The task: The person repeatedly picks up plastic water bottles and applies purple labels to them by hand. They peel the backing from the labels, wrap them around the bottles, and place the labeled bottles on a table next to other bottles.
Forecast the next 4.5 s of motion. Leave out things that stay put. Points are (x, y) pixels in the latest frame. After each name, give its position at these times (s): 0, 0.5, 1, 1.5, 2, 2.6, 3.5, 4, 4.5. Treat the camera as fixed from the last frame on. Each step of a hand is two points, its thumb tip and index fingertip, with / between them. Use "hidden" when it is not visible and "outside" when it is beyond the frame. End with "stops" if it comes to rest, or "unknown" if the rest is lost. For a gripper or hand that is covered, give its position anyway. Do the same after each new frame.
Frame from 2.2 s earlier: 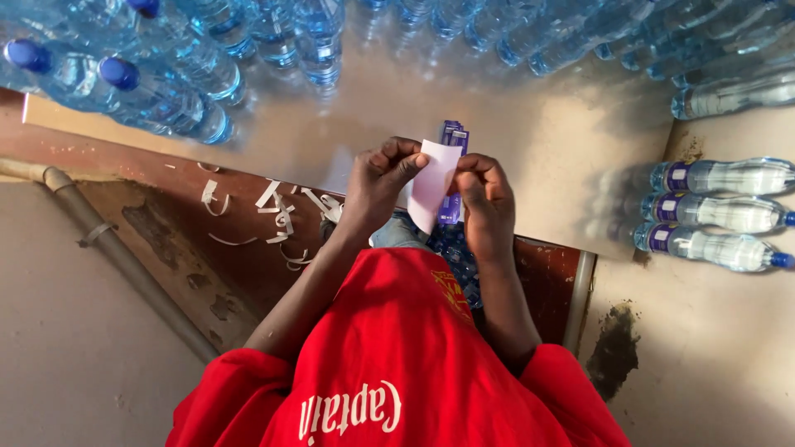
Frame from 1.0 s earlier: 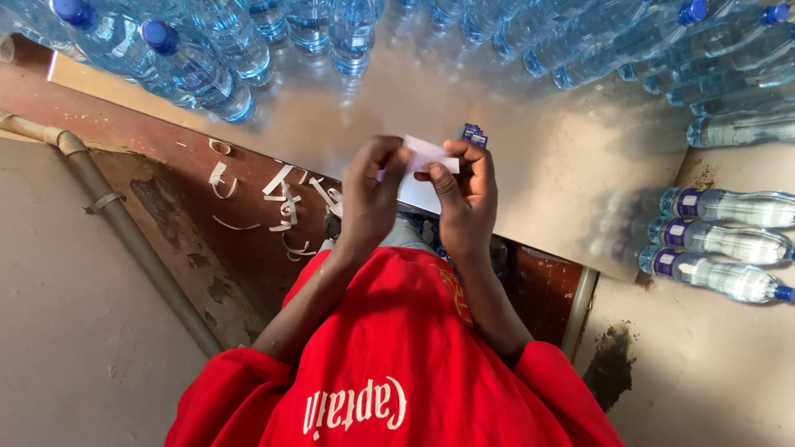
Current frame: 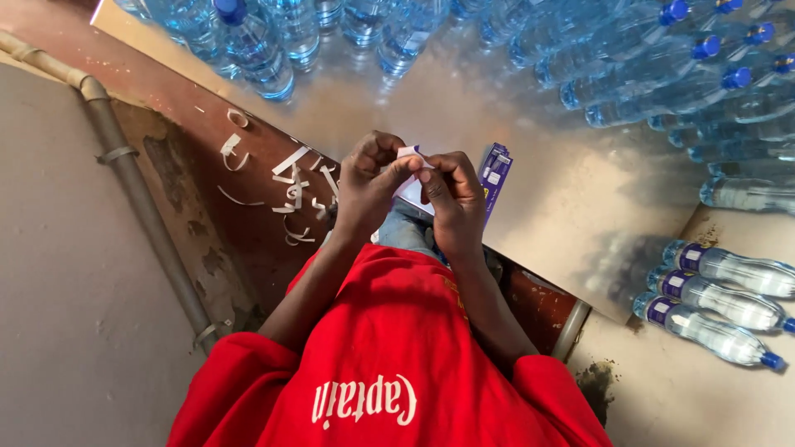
purple bottle label: (414, 176) (636, 194) (541, 138) (448, 132) (422, 183) (411, 182) (393, 183) (373, 194) (391, 203)
clear water bottle with blue cap: (407, 32) (407, 32) (408, 31) (431, 126) (437, 138) (437, 138) (414, 144) (394, 153) (417, 160)
left hand: (415, 164)/(406, 152) (317, 183)/(308, 180) (419, 60)/(376, 22) (428, 176)/(402, 132) (414, 159)/(406, 168) (399, 157)/(396, 160) (380, 168)/(384, 176) (357, 175)/(368, 185) (373, 181)/(372, 179)
right hand: (423, 169)/(423, 165) (690, 227)/(668, 240) (552, 224)/(547, 209) (478, 184)/(482, 164) (460, 191)/(454, 191) (456, 182)/(443, 189) (433, 164)/(426, 166) (397, 225)/(399, 205) (417, 152)/(401, 149)

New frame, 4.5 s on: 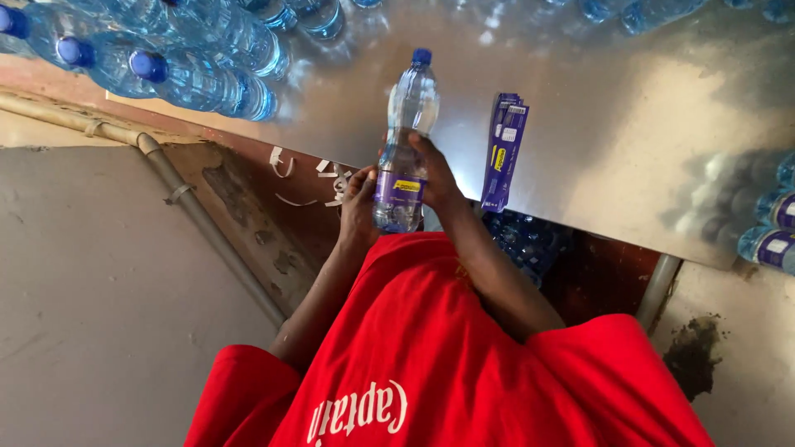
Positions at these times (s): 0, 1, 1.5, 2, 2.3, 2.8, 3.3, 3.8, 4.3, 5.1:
purple bottle label: (400, 190) (743, 147) outside outside stops
clear water bottle with blue cap: (407, 143) outside outside outside stops
clear water bottle with blue cap: outside outside outside outside outside (662, 58) stops
purple bottle label: hidden hidden hidden hidden hidden hidden (487, 152) (514, 150) (471, 179) (450, 159)
left hand: (375, 173)/(377, 170) (450, 131)/(456, 146) (397, 131)/(408, 140) (408, 132)/(410, 137) (417, 143)/(417, 144) (439, 152)/(435, 154) (422, 157)/(418, 157) (415, 159)/(415, 156) (469, 140)/(471, 136) (444, 146)/(445, 149)
right hand: (407, 134)/(394, 133) (772, 142)/outside outside outside outside (679, 82)/(697, 82) (489, 153)/(500, 156) (517, 152)/(512, 160) (496, 178)/(481, 158) (461, 176)/(463, 164)

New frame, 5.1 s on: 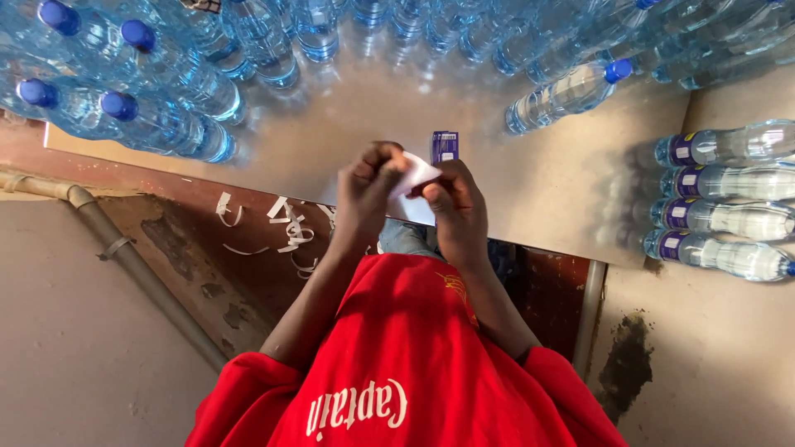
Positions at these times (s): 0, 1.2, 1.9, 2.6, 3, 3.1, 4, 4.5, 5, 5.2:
clear water bottle with blue cap: (566, 97) (566, 97) (566, 97) (566, 97) (538, 120) (515, 143) (539, 151) (539, 151) (539, 151) (532, 156)
purple bottle label: (416, 176) (245, 147) (392, 201) (768, 163) (655, 154) (615, 141) (495, 188) (497, 188) (495, 190) (486, 192)
left hand: (409, 165)/(410, 168) (185, 137)/(191, 137) (388, 167)/(384, 160) (486, 168)/(473, 120) (537, 154)/(504, 124) (522, 172)/(487, 153) (473, 182)/(468, 176) (478, 178)/(471, 167) (476, 183)/(470, 177) (468, 180)/(462, 178)
right hand: (427, 188)/(427, 180) (393, 247)/(390, 226) (400, 185)/(398, 182) (683, 279)/(692, 262) (601, 240)/(623, 236) (584, 223)/(603, 212) (519, 210)/(514, 212) (524, 210)/(514, 214) (517, 206)/(509, 210) (509, 200)/(505, 196)

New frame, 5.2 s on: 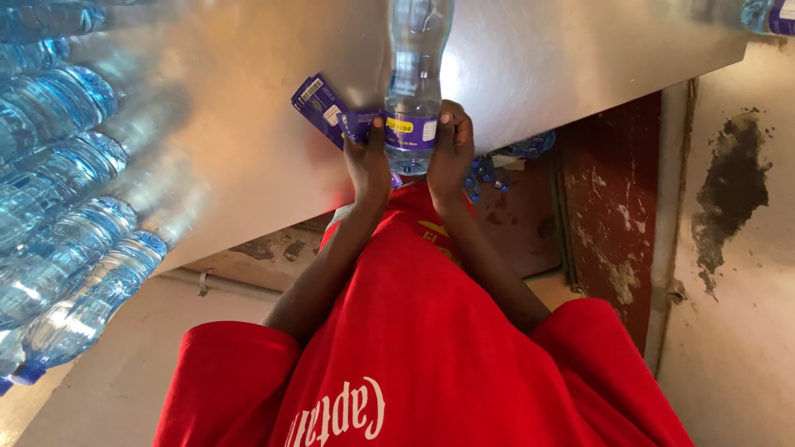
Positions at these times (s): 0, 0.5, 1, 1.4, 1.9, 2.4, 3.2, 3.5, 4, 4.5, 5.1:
clear water bottle with blue cap: (416, 79) (384, 91) (394, 95) (449, 122) (549, 191) outside outside stops
purple bottle label: (405, 130) (386, 132) (392, 145) (428, 160) (456, 207) (715, 51) stops
purple bottle label: hidden hidden hidden hidden hidden hidden (351, 104) (367, 108) (322, 201) (261, 233) (64, 282)
left hand: (380, 116)/(374, 112) (359, 117)/(376, 122) (375, 124)/(370, 125) (397, 130)/(391, 103) (478, 201)/(468, 143) (334, 149)/(343, 126) (352, 128)/(344, 114) (332, 129)/(325, 117) (295, 172)/(300, 163) (255, 218)/(263, 216) (31, 293)/(24, 289)
right hand: (448, 109)/(442, 101) (419, 118)/(397, 96) (400, 84)/(415, 46) (490, 75)/(440, 53) (526, 134)/(510, 81) (776, 30)/outside (365, 122)/(382, 121) (384, 121)/(383, 123) (334, 211)/(324, 173) (264, 253)/(269, 225) (340, 228)/(331, 208)

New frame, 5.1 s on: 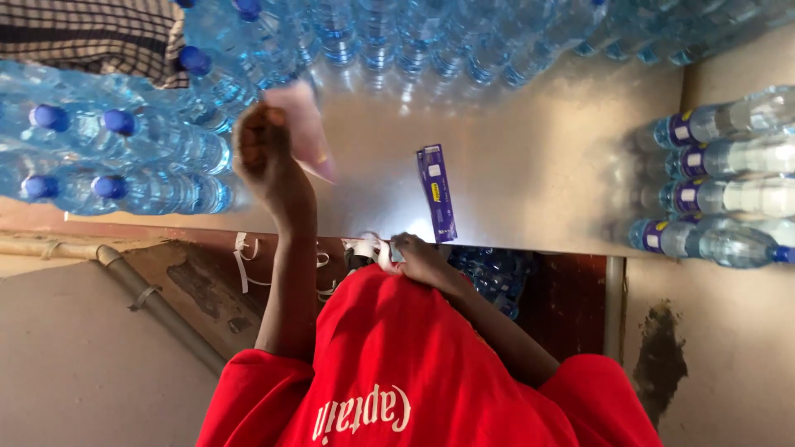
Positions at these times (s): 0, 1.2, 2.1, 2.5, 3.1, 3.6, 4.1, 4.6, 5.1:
purple bottle label: (302, 127) (677, 184) (598, 163) (520, 179) (480, 206) (473, 209) (469, 211) (466, 211) (456, 208)
clear water bottle with blue cap: (537, 50) (537, 50) (515, 133) (517, 185) (507, 182) (507, 182) (507, 182) (496, 179) (483, 176)
left hand: (280, 118)/(279, 113) (360, 215)/(352, 203) (513, 164)/(484, 138) (518, 216)/(491, 184) (480, 184)/(473, 188) (464, 191)/(457, 189) (463, 192)/(455, 190) (456, 192)/(449, 196) (430, 200)/(436, 206)
right hand: (389, 262)/(389, 244) (729, 222)/(709, 222) (625, 221)/(641, 212) (555, 220)/(561, 214) (508, 231)/(518, 228) (505, 235)/(509, 235) (501, 236)/(507, 236) (490, 219)/(484, 212) (487, 216)/(474, 205)

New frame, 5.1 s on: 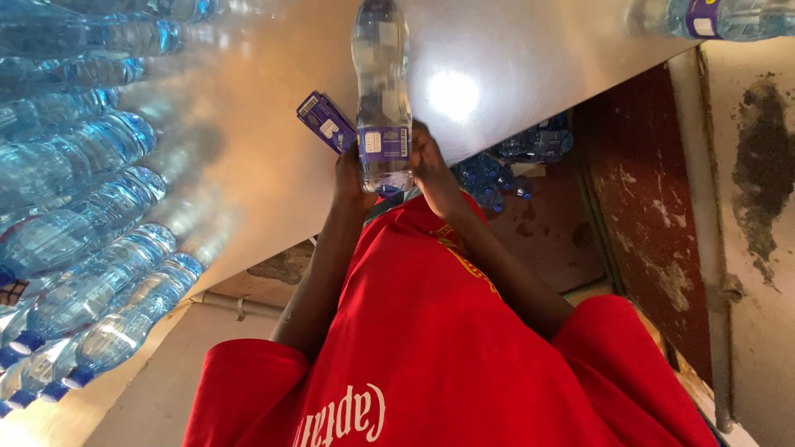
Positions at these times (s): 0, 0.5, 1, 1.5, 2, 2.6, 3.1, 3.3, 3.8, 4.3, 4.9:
purple bottle label: (385, 143) (387, 142) (414, 164) (445, 170) (553, 70) outside stops
clear water bottle with blue cap: (383, 97) (387, 98) (431, 107) (495, 99) outside outside stops
purple bottle label: hidden hidden hidden hidden hidden hidden (368, 102) (368, 118) (294, 256) (265, 289) (160, 334)
left hand: (362, 137)/(373, 137) (362, 126)/(360, 126) (377, 127)/(371, 101) (470, 211)/(468, 115) outside outside (290, 208)/(293, 200) (284, 193)/(283, 181) (273, 247)/(281, 237) (251, 288)/(266, 272) (109, 344)/(105, 335)
right hand: (412, 151)/(401, 128) (376, 73)/(383, 58) (467, 77)/(407, 70) (442, 126)/(487, 62) (577, 117)/(593, 116) (378, 127)/(390, 123) (377, 125)/(383, 121) (372, 139)/(371, 113) (318, 250)/(314, 207) (263, 297)/(259, 280) (365, 243)/(354, 217)

